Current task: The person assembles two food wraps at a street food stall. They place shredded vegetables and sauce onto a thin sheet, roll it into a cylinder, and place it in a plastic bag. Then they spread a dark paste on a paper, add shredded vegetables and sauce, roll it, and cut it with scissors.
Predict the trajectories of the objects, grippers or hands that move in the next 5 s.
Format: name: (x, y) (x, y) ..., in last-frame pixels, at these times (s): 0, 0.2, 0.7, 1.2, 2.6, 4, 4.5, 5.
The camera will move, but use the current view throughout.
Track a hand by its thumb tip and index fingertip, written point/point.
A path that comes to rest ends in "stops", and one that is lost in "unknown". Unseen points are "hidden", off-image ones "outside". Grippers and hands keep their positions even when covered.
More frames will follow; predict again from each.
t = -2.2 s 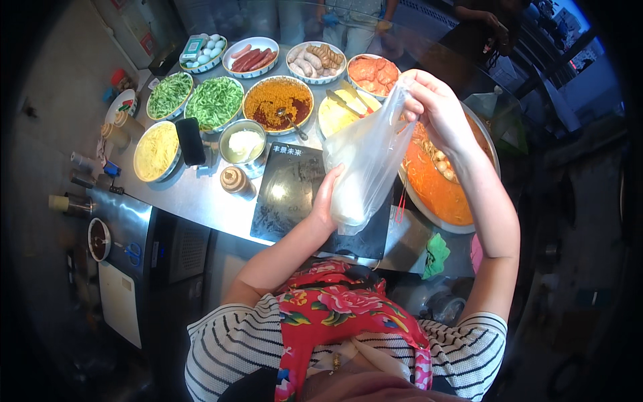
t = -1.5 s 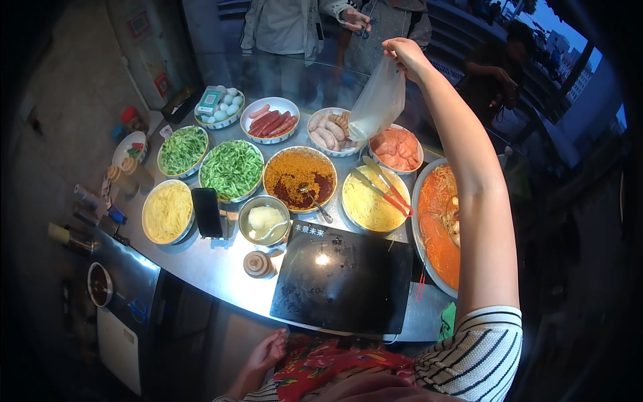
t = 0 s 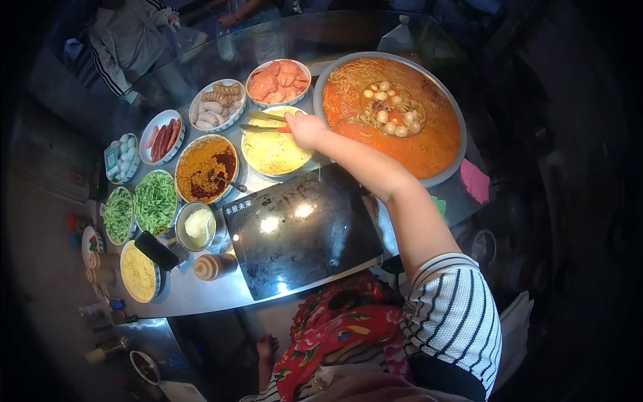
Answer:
red-handled metal tongs: (271, 124) (331, 82) (412, 80) (406, 76) (410, 74) (396, 76) (368, 69) (382, 61)
pink meat slice: hidden hidden hidden hidden (398, 75) (404, 107) stops
left hand: (271, 334)/(272, 336) (278, 327)/(279, 329) (305, 326)/(304, 327) (313, 333)/(312, 336) (317, 319)/(314, 318) (318, 328)/(317, 327) (326, 325)/(324, 325) (321, 319)/(319, 317)
right hand: (298, 131)/(294, 119) (348, 100)/(353, 86) (418, 80)/(414, 75) (414, 78)/(410, 75) (428, 77)/(421, 72) (403, 83)/(400, 77) (371, 69)/(366, 68) (390, 55)/(389, 55)

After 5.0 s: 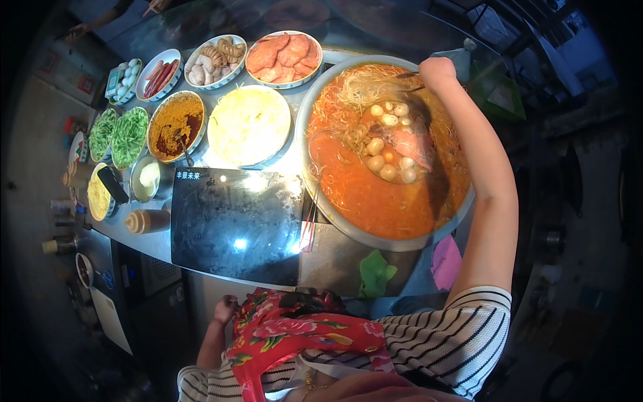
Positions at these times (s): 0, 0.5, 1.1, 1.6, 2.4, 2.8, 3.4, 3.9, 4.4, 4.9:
red-handled metal tongs: (412, 80) (391, 79) (309, 63) (284, 59) (429, 188) (415, 236) (403, 231) (214, 145) (125, 317) hidden
pink meat slice: hidden hidden (294, 54) (285, 53) (413, 158) (419, 211) hidden hidden hidden hidden
left hand: (235, 302)/(236, 298) (242, 316)/(240, 314) (232, 306)/(232, 305) (217, 308)/(218, 309) (221, 299)/(222, 299) (214, 270)/(216, 268) (223, 300)/(223, 299) (240, 326)/(240, 324) (239, 357)/(240, 357) (191, 371)/(189, 369)
right hand: (430, 77)/(429, 77) (408, 73)/(411, 71) (327, 60)/(334, 70) (315, 62)/(320, 70) (438, 211)/(436, 209) (418, 242)/(416, 244) (409, 236)/(426, 225) (259, 137)/(268, 115) (168, 346)/(160, 341) (129, 379)/(130, 379)

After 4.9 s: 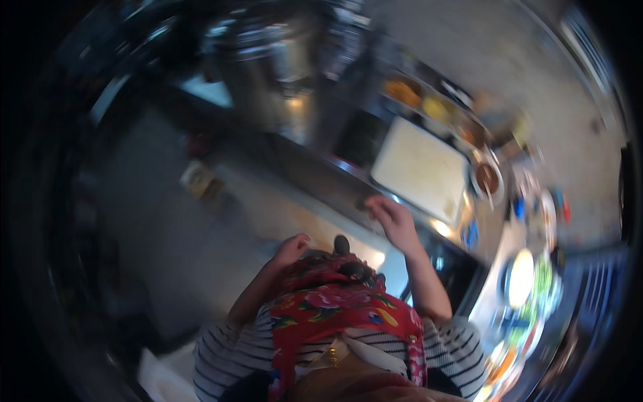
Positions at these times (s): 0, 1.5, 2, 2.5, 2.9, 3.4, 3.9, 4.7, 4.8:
right hand: (374, 211)/(370, 206) (96, 205)/(96, 206) (75, 211)/(75, 212) (68, 232)/(68, 234) (67, 249)/(69, 251) (69, 276)/(71, 277) (71, 270)/(74, 271) (82, 272)/(85, 272) (84, 273)/(86, 272)

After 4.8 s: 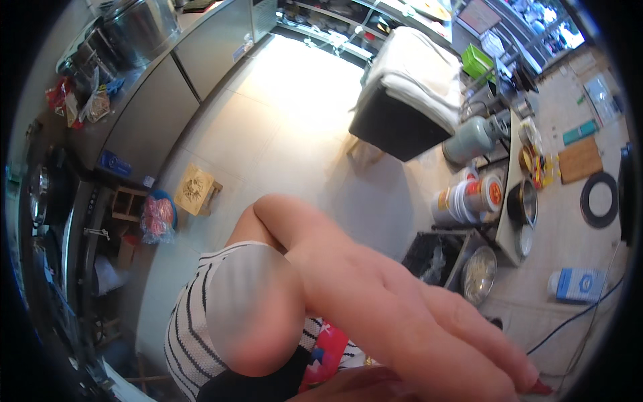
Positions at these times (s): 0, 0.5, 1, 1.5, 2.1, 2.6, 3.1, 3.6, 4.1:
left hand: (331, 355)/(525, 334) outside (262, 8)/(267, 3) outside outside outside (84, 34)/(80, 34) stops
right hand: (363, 276)/(359, 273) (291, 138)/(288, 139) (280, 32)/(277, 35) outside outside outside outside outside outside

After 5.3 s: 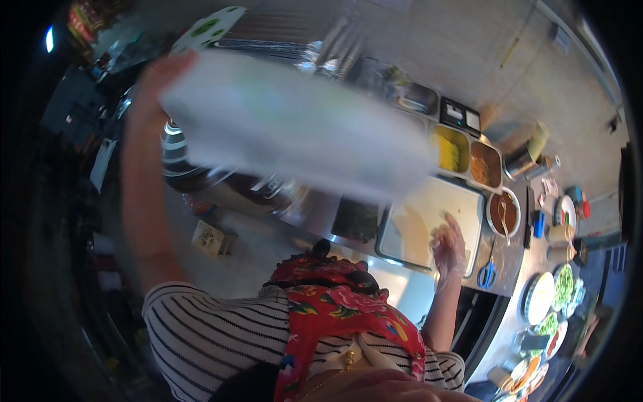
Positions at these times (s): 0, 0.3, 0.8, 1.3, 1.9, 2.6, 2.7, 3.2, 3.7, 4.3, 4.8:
white wrapping paper with green logos: (296, 126) (125, 48) (203, 24) (196, 32) (206, 28) (209, 25) (208, 26) (125, 36) (338, 194) (444, 214) (454, 224)
left hand: (193, 62)/(199, 62) (91, 14)/(86, 13) (222, 33)/(225, 30) (219, 42)/(216, 40) (208, 26)/(208, 22) (219, 26)/(215, 7) (219, 25)/(215, 6) (178, 5)/outside (303, 224)/(316, 198) (413, 221)/(411, 228) (331, 214)/(349, 208)
right hand: (447, 230)/(445, 215) (434, 248)/(432, 246) (411, 256)/(406, 252) (414, 241)/(408, 238) (422, 254)/(419, 245) (408, 252)/(402, 247) (406, 250)/(401, 245) (381, 225)/(385, 218) (372, 226)/(377, 198) (425, 235)/(441, 222) (434, 241)/(443, 227)

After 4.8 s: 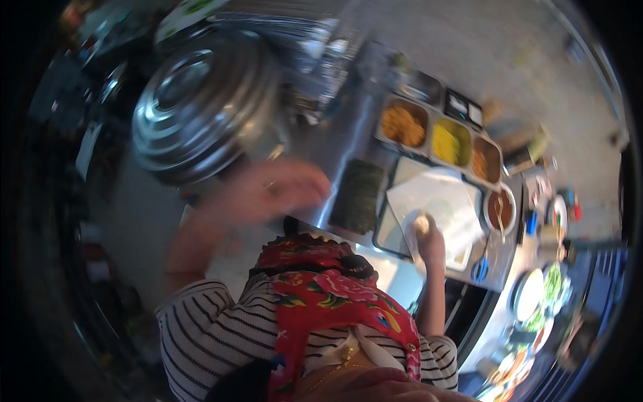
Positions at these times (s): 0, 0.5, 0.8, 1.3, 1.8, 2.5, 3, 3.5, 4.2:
white wrapping paper with green logos: (437, 213) (402, 205) (402, 205) (402, 205) (402, 205) (402, 205) (402, 205) (402, 205) (422, 209)
large domed steel pot lid: (196, 103) (215, 104) (105, 141) (216, 149) (203, 142) (114, 122) (193, 111) (170, 103) (170, 103)
handful of purple rice: hidden hidden hidden hidden hidden (371, 67) (358, 185) (362, 185) (413, 228)
dark green seaweed sheet: (358, 196) (358, 196) (358, 196) (358, 196) (358, 196) (358, 196) (347, 197) (355, 193) (416, 225)
left hand: (295, 196)/(314, 189) (177, 56)/(191, 31) (176, 117)/(188, 93) (221, 155)/(226, 133) (216, 152)/(221, 130) (151, 87)/(158, 62) (165, 79)/(189, 59) (261, 222)/(271, 203) (384, 268)/(391, 261)
right hand: (416, 230)/(426, 215) (401, 187)/(399, 172) (294, 123)/(283, 109) (261, 153)/(264, 143) (270, 152)/(272, 139) (327, 108)/(331, 85) (355, 181)/(356, 174) (365, 181)/(361, 169) (406, 234)/(408, 218)

